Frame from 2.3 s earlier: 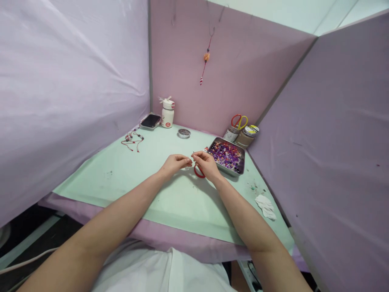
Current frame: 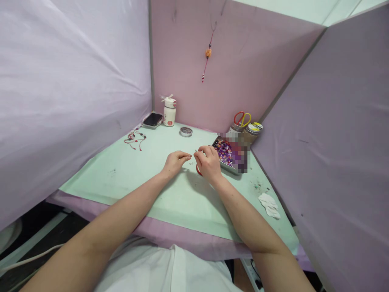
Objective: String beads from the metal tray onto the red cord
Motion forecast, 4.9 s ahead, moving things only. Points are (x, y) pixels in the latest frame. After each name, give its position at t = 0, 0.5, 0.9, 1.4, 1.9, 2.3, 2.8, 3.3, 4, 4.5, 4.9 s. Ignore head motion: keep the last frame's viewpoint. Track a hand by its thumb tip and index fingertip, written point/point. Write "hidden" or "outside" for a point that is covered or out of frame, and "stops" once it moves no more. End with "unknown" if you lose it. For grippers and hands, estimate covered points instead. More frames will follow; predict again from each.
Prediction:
left hand: (191, 157)/(192, 157) (190, 157)/(192, 156) (190, 157)/(192, 157) (191, 157)/(193, 157) (191, 158)/(193, 160) (192, 159)/(193, 163) (192, 161)/(193, 165) (191, 157)/(191, 158) (185, 154)/(185, 156) (182, 152)/(182, 153) (187, 153)/(185, 154)

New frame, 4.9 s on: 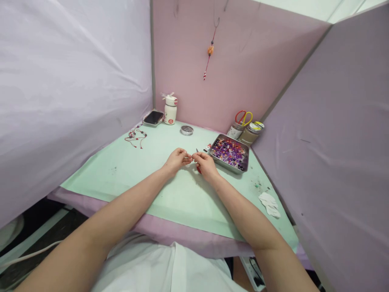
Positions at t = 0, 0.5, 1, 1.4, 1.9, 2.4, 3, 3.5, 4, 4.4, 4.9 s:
left hand: (187, 151)/(186, 153) (185, 147)/(183, 150) (188, 149)/(186, 151) (190, 152)/(187, 151) (193, 154)/(189, 154) (194, 159)/(192, 158) (193, 156)/(191, 155) (195, 158)/(194, 158) (193, 153)/(191, 155) stops

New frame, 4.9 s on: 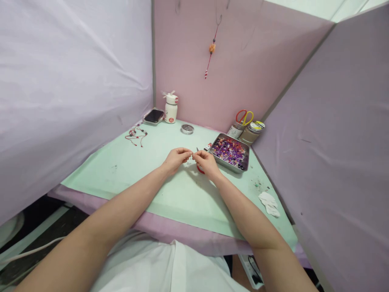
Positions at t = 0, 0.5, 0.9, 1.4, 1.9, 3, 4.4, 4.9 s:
left hand: (193, 153)/(192, 154) (193, 153)/(192, 154) (191, 149)/(188, 150) (184, 145)/(181, 146) (187, 146)/(185, 148) (194, 153)/(190, 150) (196, 155)/(192, 156) (197, 155)/(192, 155)
right hand: (193, 154)/(194, 157) (190, 157)/(191, 159) (189, 160)/(188, 161) (186, 164)/(190, 158) (188, 159)/(191, 157) (192, 154)/(192, 156) (195, 153)/(195, 154) (195, 152)/(195, 153)

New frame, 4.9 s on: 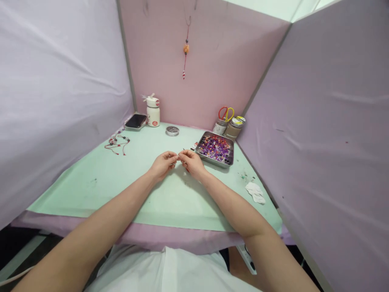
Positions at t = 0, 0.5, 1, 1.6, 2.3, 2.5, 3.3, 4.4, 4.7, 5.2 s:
thin cord with small beads: (178, 157) (177, 160) (177, 161) (178, 161) (178, 162) (177, 163) (179, 164) (165, 151) (164, 152) (176, 163)
left hand: (181, 157)/(177, 157) (180, 156)/(176, 157) (180, 158)/(178, 158) (181, 158)/(178, 159) (180, 158)/(179, 159) (181, 158)/(179, 160) (182, 160)/(180, 162) (164, 147)/(162, 147) (165, 147)/(163, 147) (178, 157)/(176, 158)
right hand: (179, 154)/(180, 155) (191, 147)/(191, 147) (221, 154)/(217, 155) (220, 154)/(218, 156) (204, 144)/(202, 145) (191, 148)/(190, 149) (184, 152)/(184, 152) (181, 160)/(176, 159) (171, 169)/(168, 171) (184, 152)/(183, 152)

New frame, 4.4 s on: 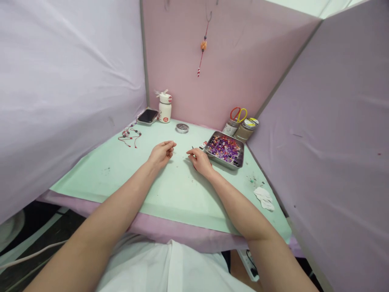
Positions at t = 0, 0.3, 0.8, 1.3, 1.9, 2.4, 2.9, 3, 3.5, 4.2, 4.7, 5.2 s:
thin cord with small beads: (174, 147) (174, 147) (185, 160) stops
left hand: (174, 143)/(172, 143) (175, 143)/(173, 143) (188, 154)/(185, 155) (190, 157)/(187, 158) (189, 157)/(187, 158) (189, 158)/(186, 158) (189, 154)/(186, 154) stops
right hand: (189, 157)/(185, 155) (179, 165)/(176, 167) (193, 149)/(192, 149) (191, 150)/(190, 149) (191, 151)/(190, 150) (190, 152)/(189, 151) (197, 147)/(195, 144) (205, 142)/(203, 141) (233, 153)/(230, 152) (233, 157)/(230, 157) (232, 157)/(230, 157) (209, 143)/(208, 144)

